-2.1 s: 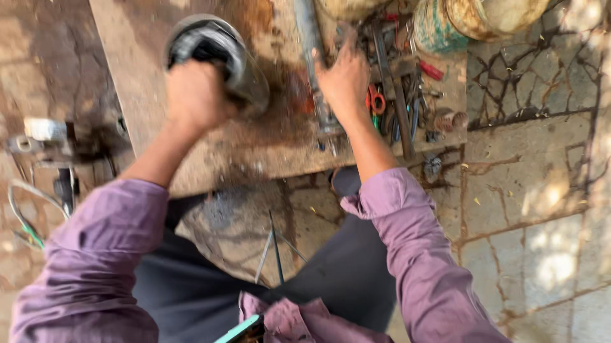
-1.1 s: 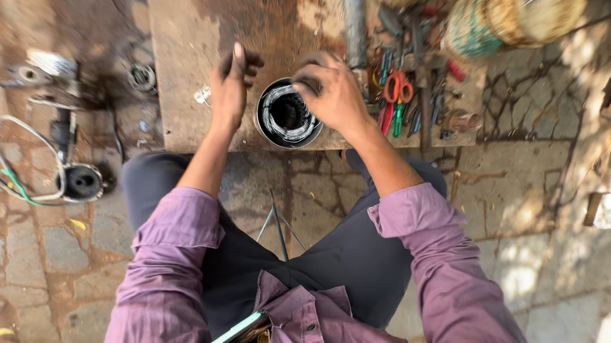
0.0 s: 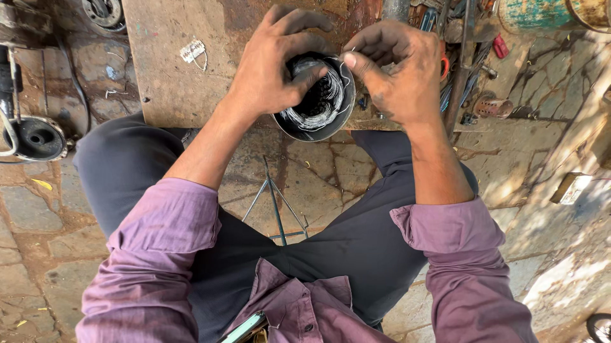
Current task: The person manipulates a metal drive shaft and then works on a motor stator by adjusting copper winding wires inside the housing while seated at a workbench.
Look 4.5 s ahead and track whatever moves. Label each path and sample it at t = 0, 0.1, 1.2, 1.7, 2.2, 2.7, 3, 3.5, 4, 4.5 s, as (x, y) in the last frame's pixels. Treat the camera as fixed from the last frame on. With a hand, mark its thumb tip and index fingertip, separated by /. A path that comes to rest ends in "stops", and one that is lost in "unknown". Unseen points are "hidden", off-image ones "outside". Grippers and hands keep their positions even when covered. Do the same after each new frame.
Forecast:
left hand: (322, 71)/(325, 49) (329, 79)/(328, 58) (326, 59)/(319, 48) (324, 61)/(323, 47) (325, 59)/(317, 50) (330, 59)/(315, 55) (327, 57)/(314, 52) (324, 56)/(317, 45) (315, 52)/(314, 42) (317, 77)/(315, 66)
right hand: (348, 55)/(353, 48) (343, 58)/(350, 53) (351, 37)/(353, 31) (329, 59)/(330, 47) (327, 61)/(335, 45) (326, 56)/(336, 49) (337, 42)/(343, 34) (301, 120)/(315, 107) (326, 90)/(332, 86) (343, 66)/(348, 66)

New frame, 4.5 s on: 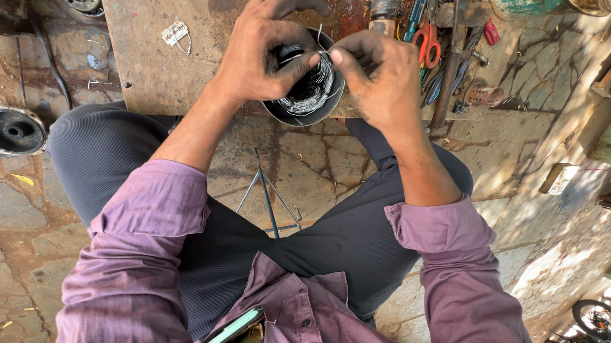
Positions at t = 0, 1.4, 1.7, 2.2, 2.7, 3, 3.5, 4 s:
left hand: (306, 65)/(304, 53) (306, 58)/(299, 46) (309, 71)/(305, 56) (305, 59)/(301, 49) (298, 42)/(293, 35) (287, 19)/(279, 13) (284, 10)/(275, 2) (297, 62)/(299, 40)
right hand: (333, 53)/(338, 53) (326, 42)/(332, 36) (333, 42)/(335, 37) (345, 35)/(347, 24) (343, 57)/(349, 46) (345, 51)/(352, 42) (348, 38)/(354, 23) (336, 88)/(342, 77)

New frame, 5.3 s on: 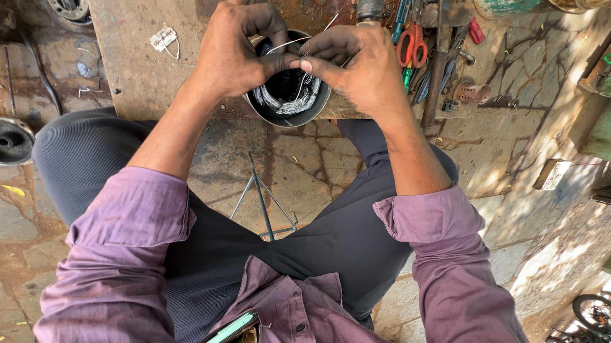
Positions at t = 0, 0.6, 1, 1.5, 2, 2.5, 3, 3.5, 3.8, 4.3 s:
cylindrical metal motor stator with windings: (288, 82) (311, 85) stops
red test lead with probes: hidden hidden hidden outside outside (319, 165) (271, 145) (296, 117) (350, 159) (317, 127)
left hand: (297, 64)/(273, 48) outside/(242, 26) (206, 35)/(221, 17) (236, 126)/(241, 123) (267, 115)/(267, 118) (264, 103)/(297, 110) (97, 92)/(92, 56) (85, 82)/(102, 54) (254, 96)/(258, 73) (283, 30)/(284, 12)
right hand: (302, 65)/(308, 53) (304, 71)/(309, 62) (315, 58)/(324, 48) outside outside (342, 168)/(335, 165) (319, 163)/(320, 133) (435, 79)/(442, 74) (465, 70)/(468, 35) (350, 50)/(346, 32)

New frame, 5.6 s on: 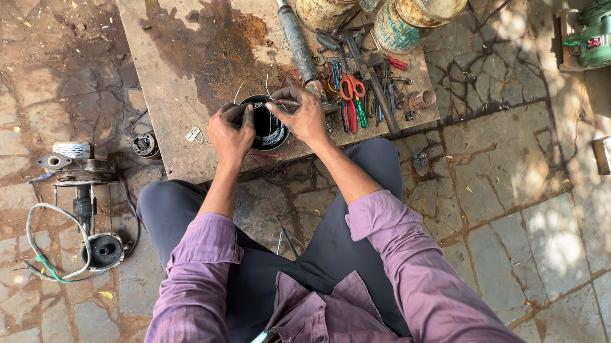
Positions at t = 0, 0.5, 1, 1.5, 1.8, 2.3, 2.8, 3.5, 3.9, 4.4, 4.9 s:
red test lead with probes: (284, 158) (282, 157) (284, 153) (286, 153) (287, 152) (287, 153) (288, 153) (288, 152) (288, 152) (284, 152) (286, 139)
left hand: (249, 107)/(246, 107) (248, 107)/(247, 107) (246, 105)/(244, 106) (241, 104)/(240, 104) (242, 105)/(240, 104) (242, 106)/(242, 106) (241, 106)/(240, 105) (228, 97)/(225, 96) (240, 100)/(237, 98) (247, 98)/(243, 97) (226, 99)/(226, 98)
right hand: (269, 106)/(276, 99) (269, 107)/(274, 103) (280, 102)/(282, 101) (282, 100)/(283, 103) (281, 101)/(283, 103) (281, 101)/(284, 102) (280, 102)/(284, 103) (284, 103)/(288, 103) (283, 103)/(285, 106) (279, 106)/(282, 109) (267, 77)/(276, 73)

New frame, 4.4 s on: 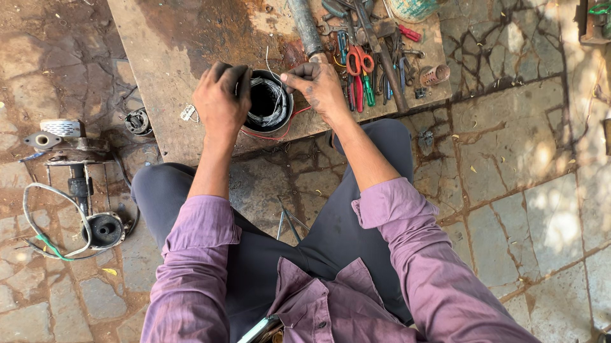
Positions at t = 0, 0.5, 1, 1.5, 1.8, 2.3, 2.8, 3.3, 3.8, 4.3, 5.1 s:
red test lead with probes: (287, 131) (290, 117) (290, 117) (291, 117) (291, 118) (292, 121) (293, 117) (291, 111) (290, 112) (286, 116) (294, 128)
left hand: (248, 68)/(243, 67) (224, 68)/(224, 67) (214, 72)/(213, 74) (217, 74)/(215, 75) (217, 85)/(221, 78) (227, 95)/(225, 93) (219, 84)/(219, 82) (220, 95)/(221, 95) (226, 114)/(226, 117) (241, 144)/(231, 135) (257, 143)/(250, 136)
right hand: (284, 78)/(287, 82) (272, 43)/(282, 38) (274, 40)/(280, 42) (305, 36)/(307, 44) (306, 37)/(310, 45) (308, 36)/(312, 45) (308, 35)/(312, 44) (310, 33)/(312, 38) (308, 28)/(314, 34) (270, 54)/(272, 48) (250, 61)/(255, 55)

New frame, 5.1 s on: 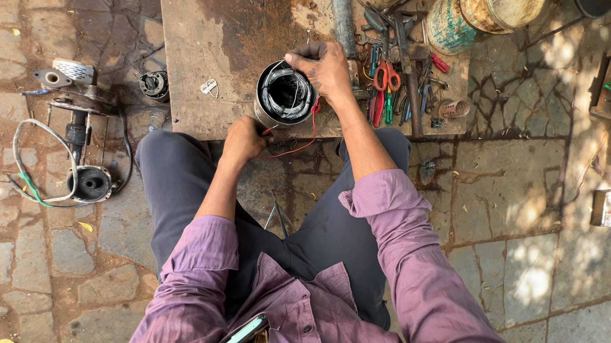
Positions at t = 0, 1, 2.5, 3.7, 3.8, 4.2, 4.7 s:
cylindrical metal motor stator with windings: (285, 95) (285, 95) (285, 95) (286, 91) (282, 95) (263, 104) (262, 104)
red test lead with probes: (312, 135) (305, 140) (384, 49) (337, 62) stops
left hand: (271, 141)/(266, 133) (271, 139)/(264, 131) (308, 170)/(295, 152) (277, 112)/(253, 97) (273, 117)/(250, 101) (252, 150)/(249, 150) (249, 162)/(239, 151)
right hand: (288, 62)/(294, 57) (295, 60)/(301, 66) (416, 45)/(418, 48) (298, 103)/(310, 83) (298, 107)/(310, 89) (278, 122)/(288, 102) (267, 136)/(272, 103)

